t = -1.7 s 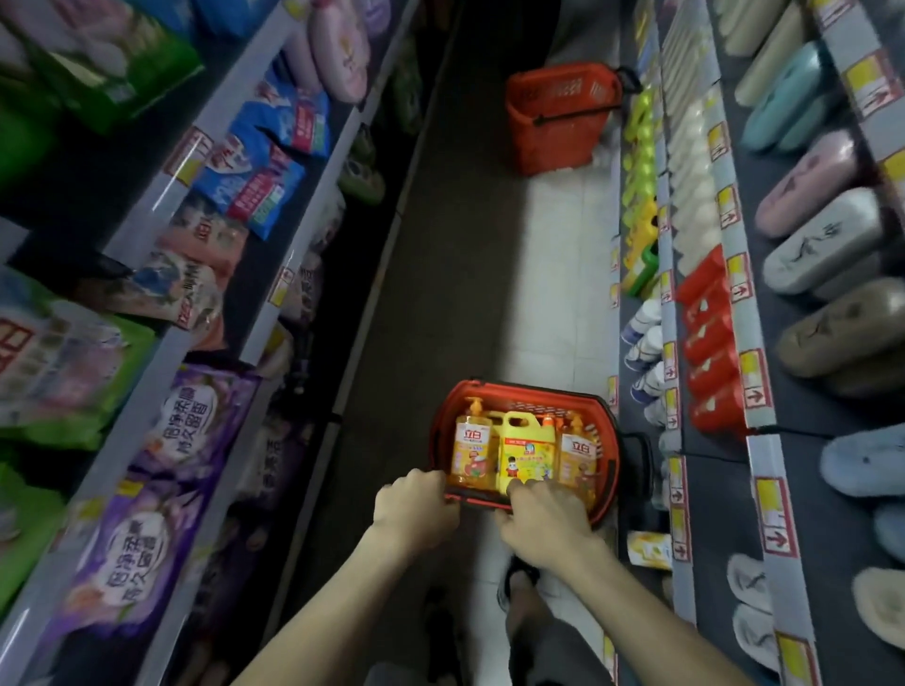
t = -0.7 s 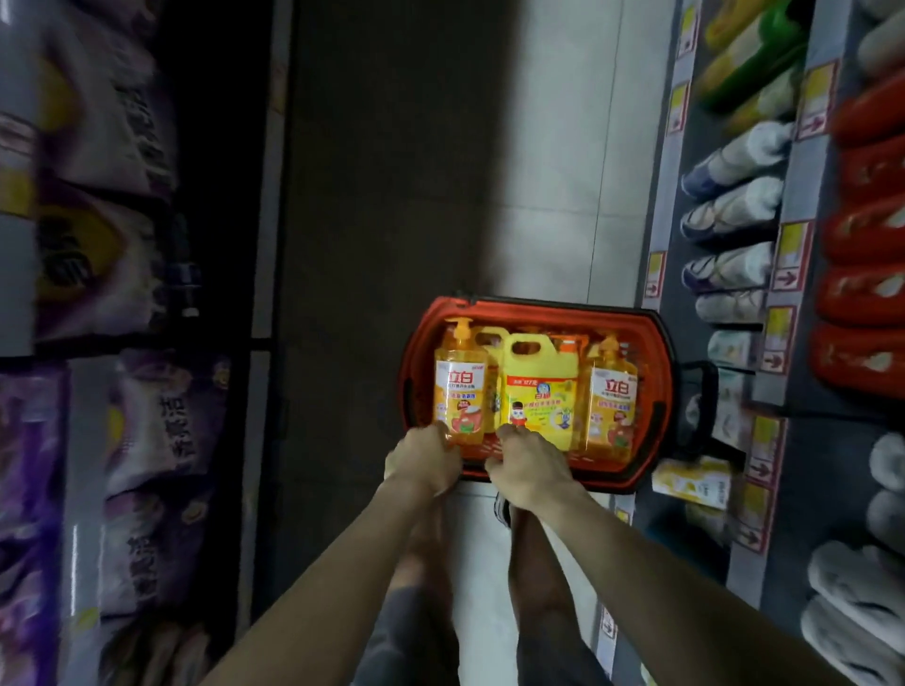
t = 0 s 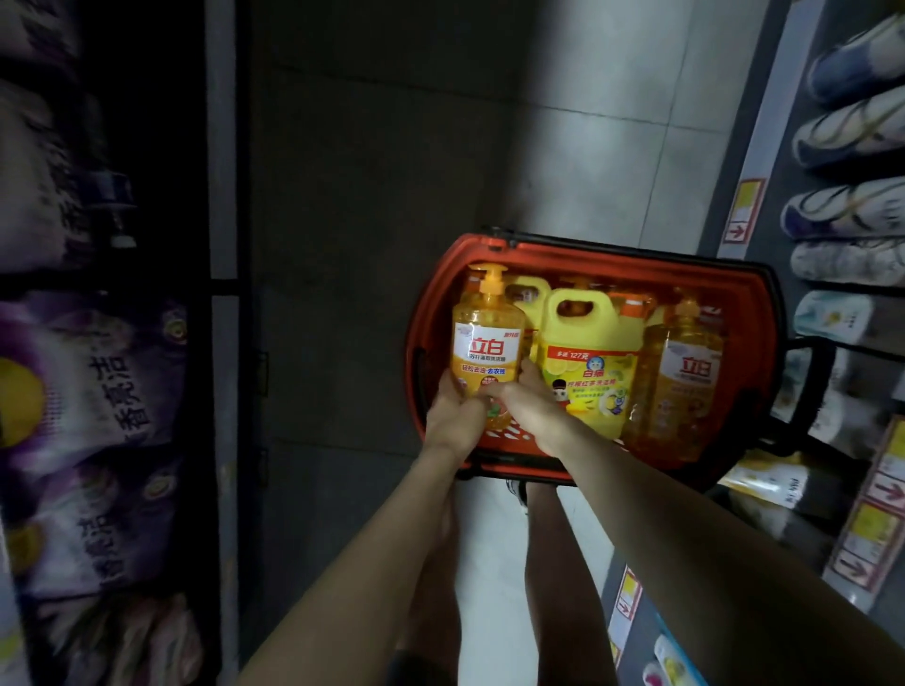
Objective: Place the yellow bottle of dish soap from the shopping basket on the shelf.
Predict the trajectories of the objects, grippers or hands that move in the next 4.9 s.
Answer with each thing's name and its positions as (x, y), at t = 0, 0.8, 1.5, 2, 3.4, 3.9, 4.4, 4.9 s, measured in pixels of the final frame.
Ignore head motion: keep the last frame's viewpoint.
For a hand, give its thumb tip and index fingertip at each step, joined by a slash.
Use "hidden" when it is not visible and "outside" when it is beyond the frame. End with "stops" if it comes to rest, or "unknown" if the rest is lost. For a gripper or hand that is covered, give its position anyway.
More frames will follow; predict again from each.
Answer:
orange-yellow pump bottle of dish soap: (488, 348) (496, 362) (589, 421) outside hidden hidden hidden hidden
left hand: (492, 396)/(468, 370) (506, 405)/(488, 376) (566, 391)/(585, 393) unknown
right hand: (477, 387)/(505, 361) (491, 397)/(515, 375) (626, 503)/(615, 382) unknown

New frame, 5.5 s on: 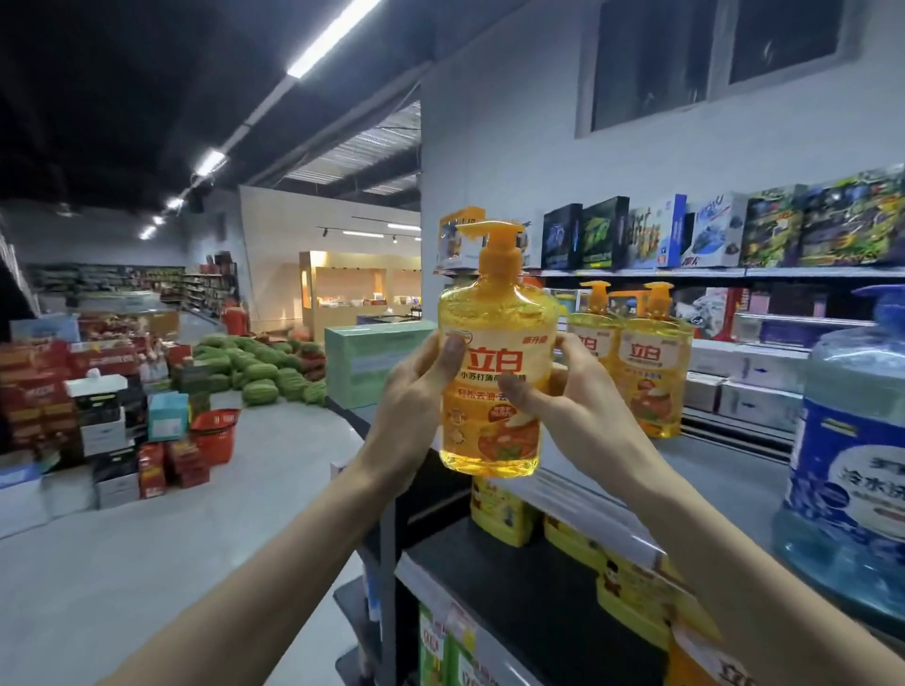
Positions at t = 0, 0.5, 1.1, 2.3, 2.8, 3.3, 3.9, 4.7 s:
orange-yellow pump bottle of dish soap: (495, 368) (502, 345) (507, 366) (547, 357) (557, 355) stops
left hand: (456, 335)/(483, 330) (462, 315)/(487, 317) (467, 325)/(493, 333) (514, 381)/(512, 383) (525, 383)/(526, 379) (528, 381)/(527, 379) (530, 398)/(527, 398) outside
right hand: (500, 372)/(523, 337) (488, 342)/(511, 323) (478, 349)/(501, 342) (527, 378)/(545, 382) (531, 376)/(551, 382) (530, 382)/(550, 390) (549, 402)/(574, 413) outside

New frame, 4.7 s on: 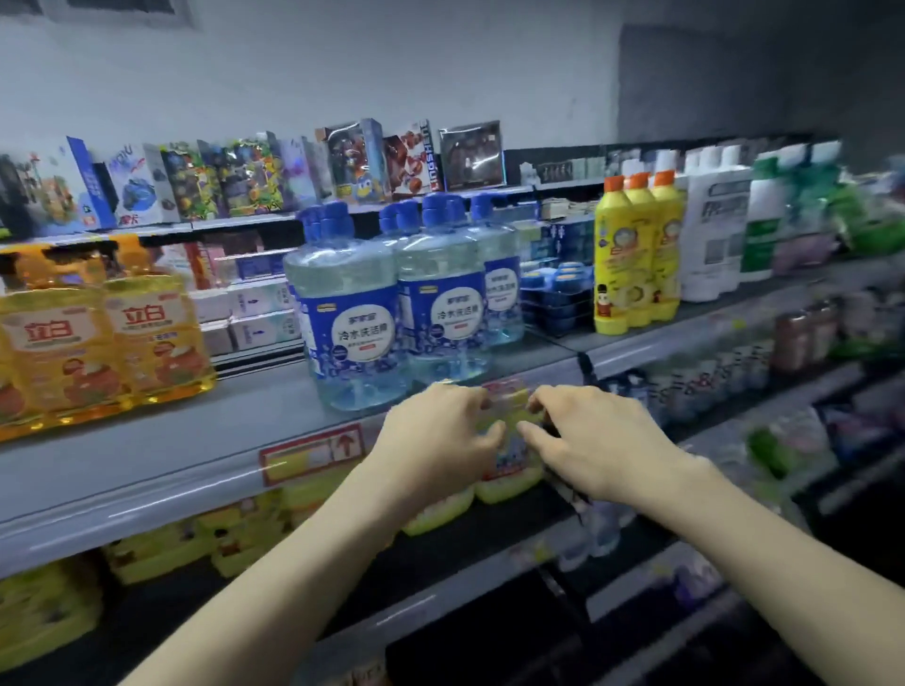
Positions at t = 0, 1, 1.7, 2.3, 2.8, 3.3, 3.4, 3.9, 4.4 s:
left hand: (506, 418)/(489, 409) outside outside outside outside outside outside outside outside
right hand: (516, 420)/(535, 414) outside outside outside outside outside outside outside outside

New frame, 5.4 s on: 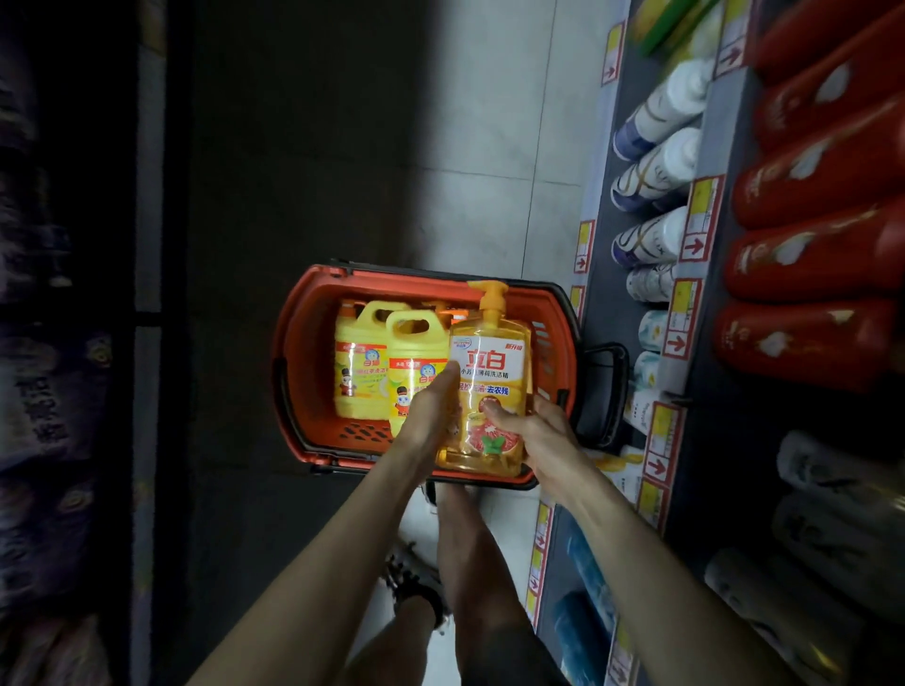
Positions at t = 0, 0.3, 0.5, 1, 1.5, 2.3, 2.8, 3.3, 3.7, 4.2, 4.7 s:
orange-yellow pump bottle of dish soap: (485, 389) (413, 378) (288, 404) hidden hidden hidden hidden hidden hidden hidden hidden
left hand: (456, 366)/(482, 378) (367, 365)/(410, 373) (198, 407)/(279, 404) unknown
right hand: (477, 407)/(489, 389) (394, 421)/(421, 385) (253, 496)/(298, 418) unknown

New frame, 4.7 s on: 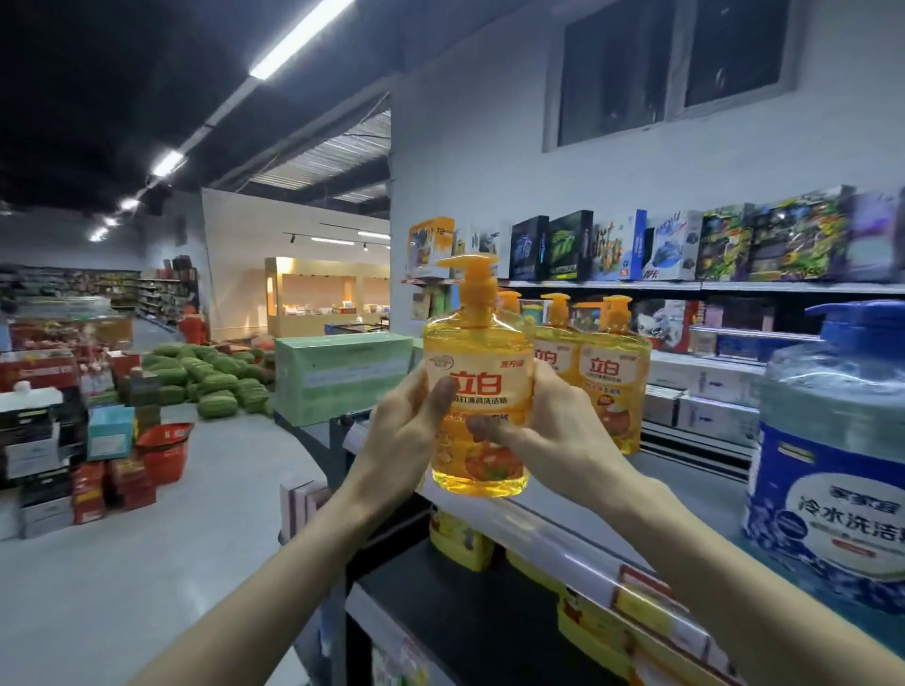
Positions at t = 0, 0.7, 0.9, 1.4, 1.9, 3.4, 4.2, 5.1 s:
orange-yellow pump bottle of dish soap: (478, 396) (456, 383) (454, 384) (456, 385) (461, 375) (479, 367) stops
left hand: (448, 379)/(465, 368) (437, 353)/(457, 353) (436, 355)/(456, 356) (439, 410)/(446, 396) (447, 397)/(451, 393) (464, 397)/(469, 388) (458, 407)/(464, 404) outside
right hand: (468, 417)/(496, 372) (445, 391)/(474, 369) (439, 390)/(477, 371) (452, 422)/(484, 408) (454, 402)/(485, 392) (470, 397)/(505, 394) (490, 417)/(509, 425) outside

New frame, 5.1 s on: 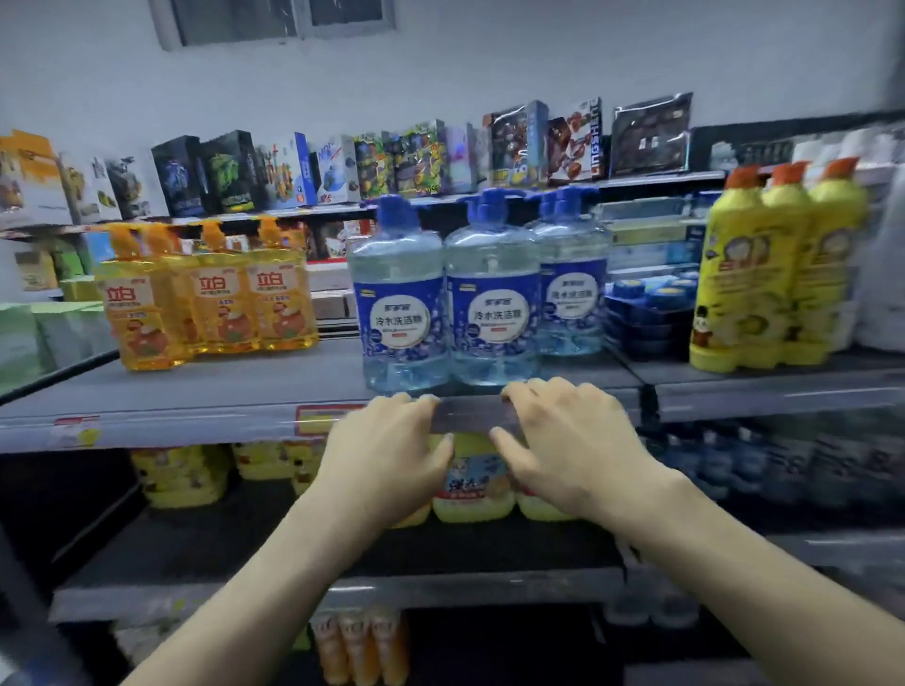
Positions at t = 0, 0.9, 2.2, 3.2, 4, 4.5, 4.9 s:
left hand: (457, 424)/(441, 396) outside outside outside outside outside outside
right hand: (493, 425)/(509, 409) outside unknown

